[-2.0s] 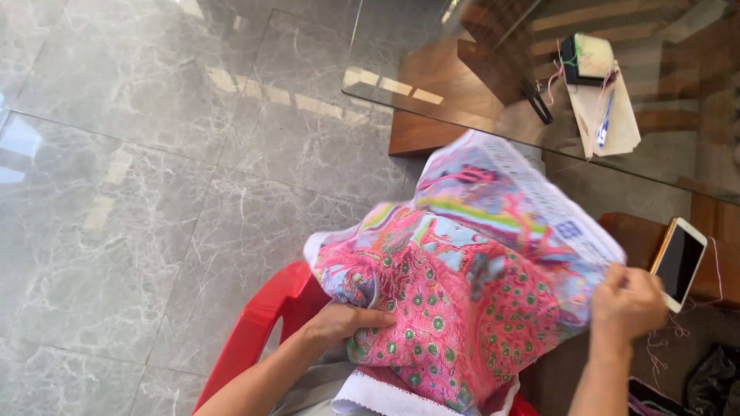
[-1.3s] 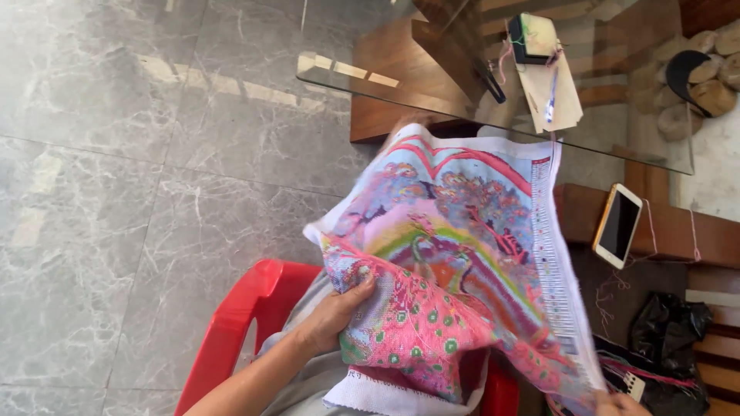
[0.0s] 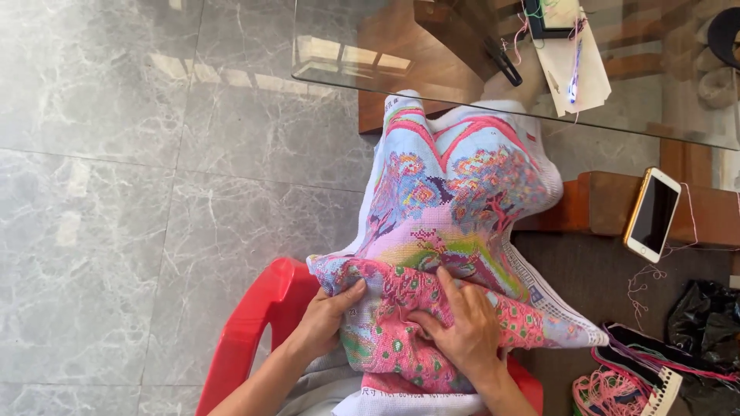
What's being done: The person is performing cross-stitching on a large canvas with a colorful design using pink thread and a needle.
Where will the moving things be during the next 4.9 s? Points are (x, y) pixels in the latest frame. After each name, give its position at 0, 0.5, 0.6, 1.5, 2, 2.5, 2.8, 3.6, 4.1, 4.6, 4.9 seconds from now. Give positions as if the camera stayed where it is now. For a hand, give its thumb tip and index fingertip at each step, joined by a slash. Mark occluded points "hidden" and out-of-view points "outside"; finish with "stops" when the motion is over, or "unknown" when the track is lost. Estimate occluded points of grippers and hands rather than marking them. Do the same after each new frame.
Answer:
needle with pink thread: hidden hidden hidden (461, 325) (410, 315) (400, 318) (406, 315) (404, 313) (405, 315) stops
left hand: (365, 285)/(368, 274) (389, 302)/(390, 287) (386, 292)/(388, 285) (394, 311)/(396, 288) (397, 315)/(403, 296) (397, 313)/(401, 299) (397, 313)/(400, 298) (398, 313)/(404, 295) (402, 314)/(406, 296) (400, 317)/(408, 305) (402, 319)/(410, 303)
right hand: (410, 316)/(441, 271) (398, 339)/(402, 308) (399, 340)/(391, 324) (463, 335)/(453, 324) (419, 326)/(415, 313) (409, 332)/(403, 321) (416, 327)/(414, 313) (419, 321)/(409, 311) (418, 318)/(410, 310) (412, 321)/(409, 317) (411, 324)/(409, 319)

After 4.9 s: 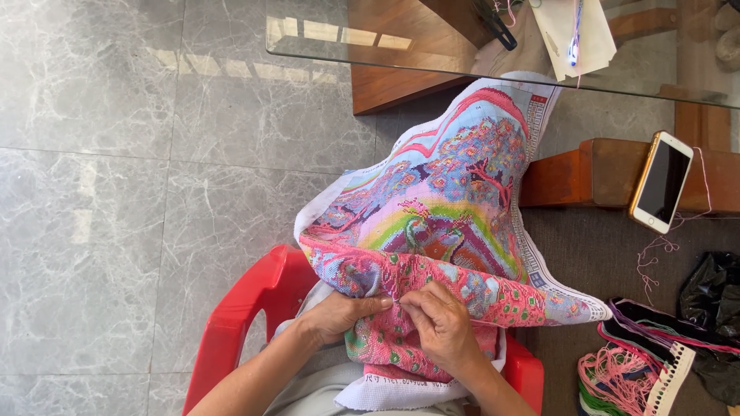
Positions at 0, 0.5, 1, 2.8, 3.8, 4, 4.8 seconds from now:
needle with pink thread: (398, 302) (406, 305) hidden (448, 299) (398, 304) stops
left hand: (394, 301)/(403, 285) (396, 317)/(403, 294) (393, 321)/(403, 302) (385, 300)/(394, 279) (391, 309)/(399, 285) stops
right hand: (404, 307)/(402, 301) (417, 305)/(417, 306) (394, 303)/(390, 298) (478, 318)/(470, 297) (413, 313)/(408, 302) stops

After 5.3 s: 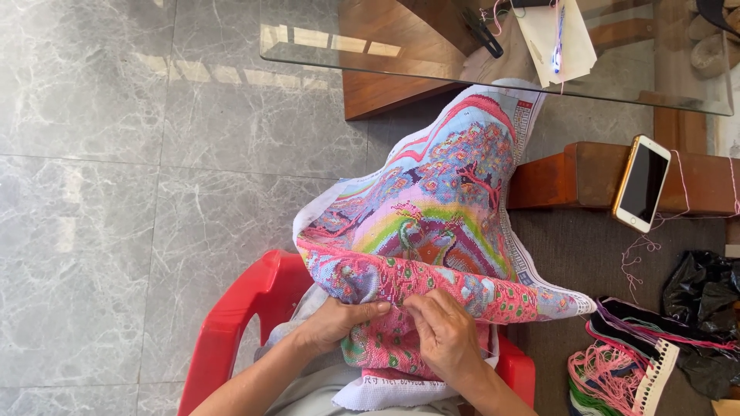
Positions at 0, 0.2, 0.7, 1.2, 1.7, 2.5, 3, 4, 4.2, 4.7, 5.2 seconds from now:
left hand: (389, 306)/(397, 288) (392, 304)/(401, 288) (388, 304)/(395, 290) (388, 306)/(396, 293) (390, 307)/(400, 294) (390, 309)/(400, 298) (393, 321)/(400, 297) (390, 319)/(398, 297) (391, 319)/(399, 298) (391, 303)/(397, 290) (392, 306)/(401, 305)

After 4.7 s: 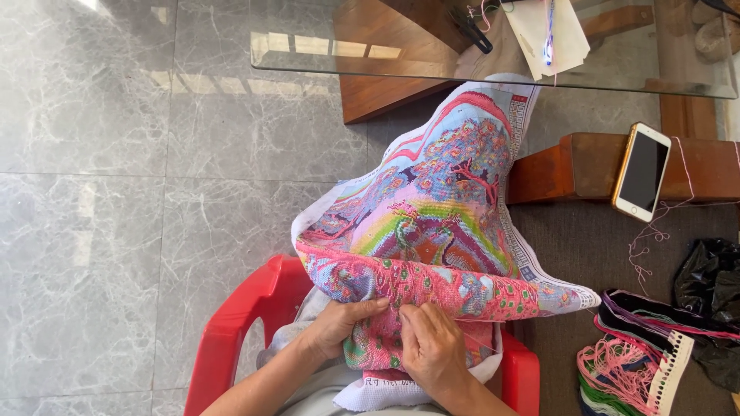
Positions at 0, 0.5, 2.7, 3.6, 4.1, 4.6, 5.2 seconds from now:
needle with pink thread: (398, 307) (397, 310) hidden (448, 249) (396, 302) stops
left hand: (388, 302)/(394, 290) (389, 306)/(399, 304) (384, 320)/(392, 293) (388, 307)/(393, 282) (391, 306)/(398, 288) stops
right hand: (406, 315)/(403, 311) (405, 316)/(403, 312) (698, 155)/(687, 129) (447, 269)/(452, 262) (414, 311)/(405, 296) (415, 310)/(403, 299) (409, 314)/(403, 303)

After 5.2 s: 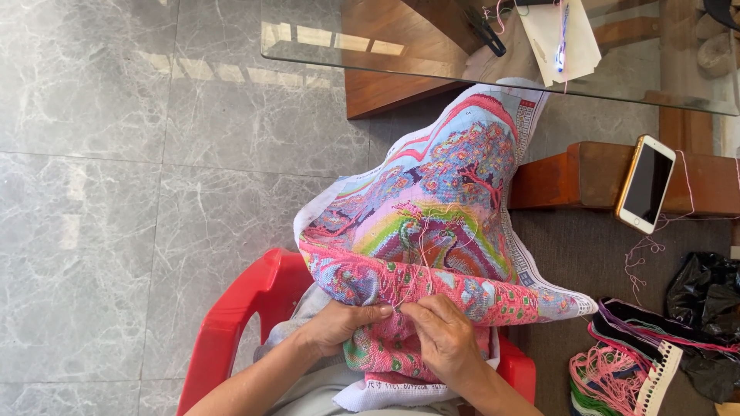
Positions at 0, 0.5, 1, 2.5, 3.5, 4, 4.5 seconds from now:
needle with pink thread: (397, 307) (399, 312) (399, 316) (623, 379) (401, 313) stops
left hand: (392, 310)/(399, 292) (393, 313)/(401, 296) (397, 325)/(404, 303) (398, 315)/(403, 289) (395, 318)/(403, 297) stops
right hand: (409, 315)/(404, 304) (403, 319)/(404, 312) (398, 320)/(400, 308) (624, 392)/(612, 387) (414, 321)/(409, 308) (423, 320)/(408, 313) (415, 324)/(411, 314)

